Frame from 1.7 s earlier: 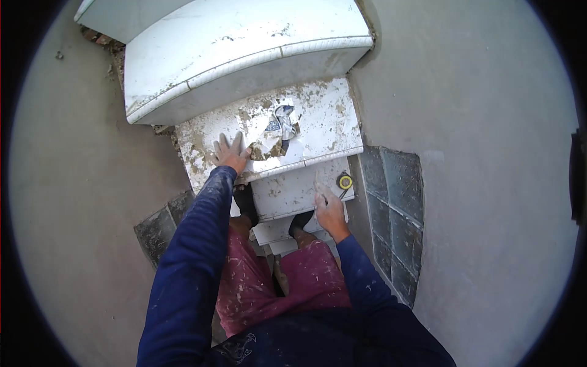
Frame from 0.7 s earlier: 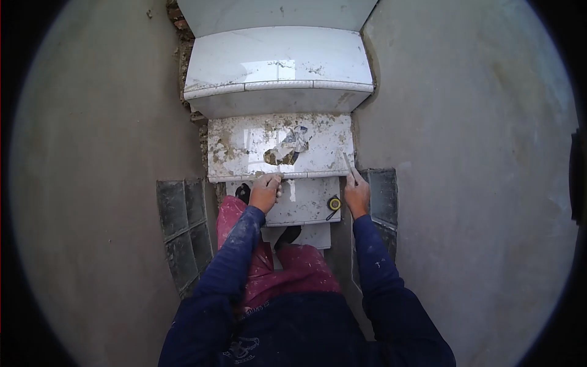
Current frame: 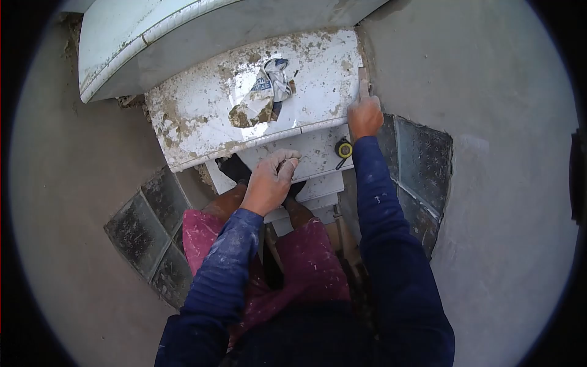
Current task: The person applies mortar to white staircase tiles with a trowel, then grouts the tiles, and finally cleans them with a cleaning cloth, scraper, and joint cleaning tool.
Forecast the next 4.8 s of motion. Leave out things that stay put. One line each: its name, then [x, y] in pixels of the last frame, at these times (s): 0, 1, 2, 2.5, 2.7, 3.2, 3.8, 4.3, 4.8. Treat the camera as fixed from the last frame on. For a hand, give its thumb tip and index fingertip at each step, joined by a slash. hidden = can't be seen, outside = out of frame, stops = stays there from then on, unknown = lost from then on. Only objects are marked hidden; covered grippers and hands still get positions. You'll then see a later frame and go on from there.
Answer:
flat gray scraper: [363, 84] [355, 48] [339, 47] [290, 51] [357, 43] [307, 72] [309, 47] [226, 68] [189, 104]
crumpled white and blue paper scrap: [262, 95] [262, 95] [262, 95] [260, 94] [237, 115] [240, 101] [265, 196] [246, 204] [242, 194]
left hand: [294, 161]/[295, 157] [288, 155]/[289, 151] [282, 155]/[283, 149] [284, 153]/[286, 149] [277, 149]/[281, 140] [251, 117]/[220, 101] [262, 208]/[255, 187] [239, 219]/[239, 202] [236, 209]/[236, 195]
right hand: [359, 101]/[366, 84] [351, 65]/[355, 47] [339, 49]/[343, 41] [296, 59]/[296, 40] [345, 54]/[351, 44] [319, 79]/[318, 71] [308, 54]/[311, 52] [225, 77]/[230, 67] [188, 99]/[191, 96]

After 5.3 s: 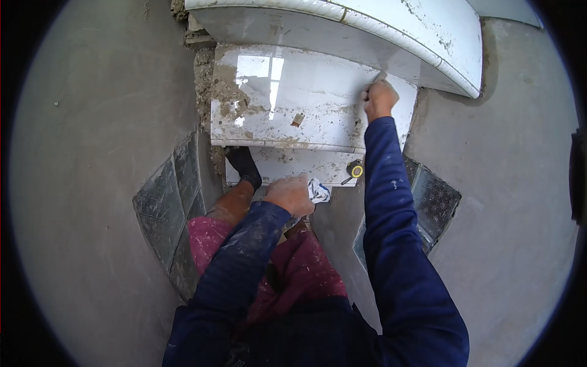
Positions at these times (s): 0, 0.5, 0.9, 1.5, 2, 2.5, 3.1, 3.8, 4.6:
flat gray scraper: [377, 82] [304, 63] [304, 60] [206, 62] [295, 66] [297, 79] [258, 80] [244, 63] [260, 143]
crumpled white and blue paper scrap: [317, 191] hidden hidden hidden [299, 179] [300, 186] [307, 192] [294, 199] [304, 209]
left hand: [304, 203]/[301, 185] [314, 200]/[310, 186] [306, 197]/[299, 182] [313, 196]/[309, 179] [291, 193]/[286, 178] [294, 202]/[287, 184] [295, 207]/[291, 190] [287, 210]/[280, 197] [293, 218]/[289, 209]
right hand: [376, 81]/[372, 80] [304, 60]/[294, 65] [300, 46]/[301, 46] [191, 67]/[201, 58] [288, 77]/[296, 68] [298, 92]/[299, 80] [268, 88]/[266, 79] [245, 75]/[246, 70] [266, 146]/[257, 139]

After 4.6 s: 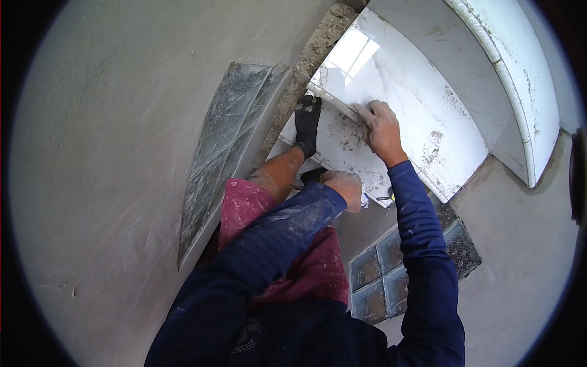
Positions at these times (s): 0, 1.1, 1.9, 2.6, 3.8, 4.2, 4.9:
flat gray scraper: [360, 114] [372, 96] [341, 113] [449, 161] [420, 74] [375, 23] [346, 74]
crumpled white and blue paper scrap: [363, 199] [373, 197] [376, 208] [377, 217] hidden hidden [368, 217]
left hand: [348, 202]/[346, 192] [356, 201]/[355, 188] [344, 221]/[339, 211] [370, 222]/[367, 205] [374, 198]/[372, 186] [382, 195]/[376, 181] [379, 211]/[376, 196]
right hand: [364, 120]/[359, 108] [377, 109]/[376, 101] [354, 123]/[355, 121] [444, 169]/[444, 166] [413, 73]/[414, 76] [366, 35]/[370, 35] [357, 83]/[356, 87]

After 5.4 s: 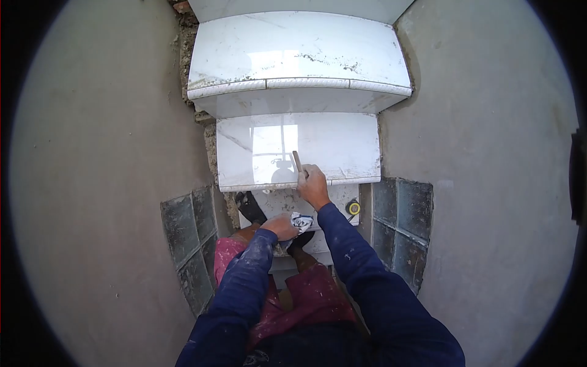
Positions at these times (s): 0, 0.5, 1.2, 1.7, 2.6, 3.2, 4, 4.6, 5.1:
flat gray scraper: [298, 165] [333, 240] [375, 242] [415, 135] [204, 222] hidden hidden hidden hidden
crumpled white and blue paper scrap: [300, 223] [307, 226] [341, 250] [360, 132] [342, 24] stops
left hand: [297, 229]/[293, 220] [305, 215]/[301, 201] [339, 245]/[336, 232] [265, 225]/[269, 221] [173, 173]/[202, 180] unknown
right hand: [302, 175]/[302, 172] [322, 247]/[321, 239] [360, 251]/[350, 242] [389, 146]/[382, 129] [200, 233]/[209, 205] [345, 3]/[339, 22] unknown

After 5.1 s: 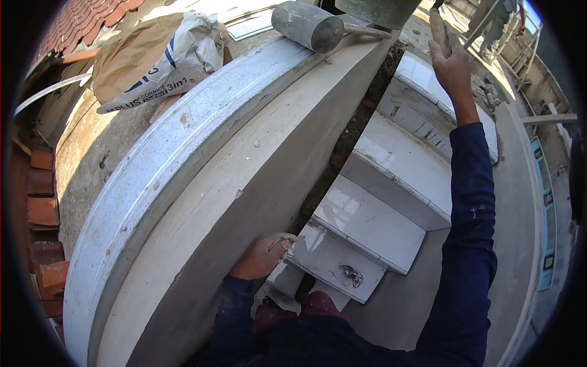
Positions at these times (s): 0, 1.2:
trowel with wooden handle: [437, 18] [374, 256]
left hand: [288, 243]/[296, 241] [300, 247]/[297, 240]
right hand: [432, 39]/[446, 24] [364, 284]/[361, 280]

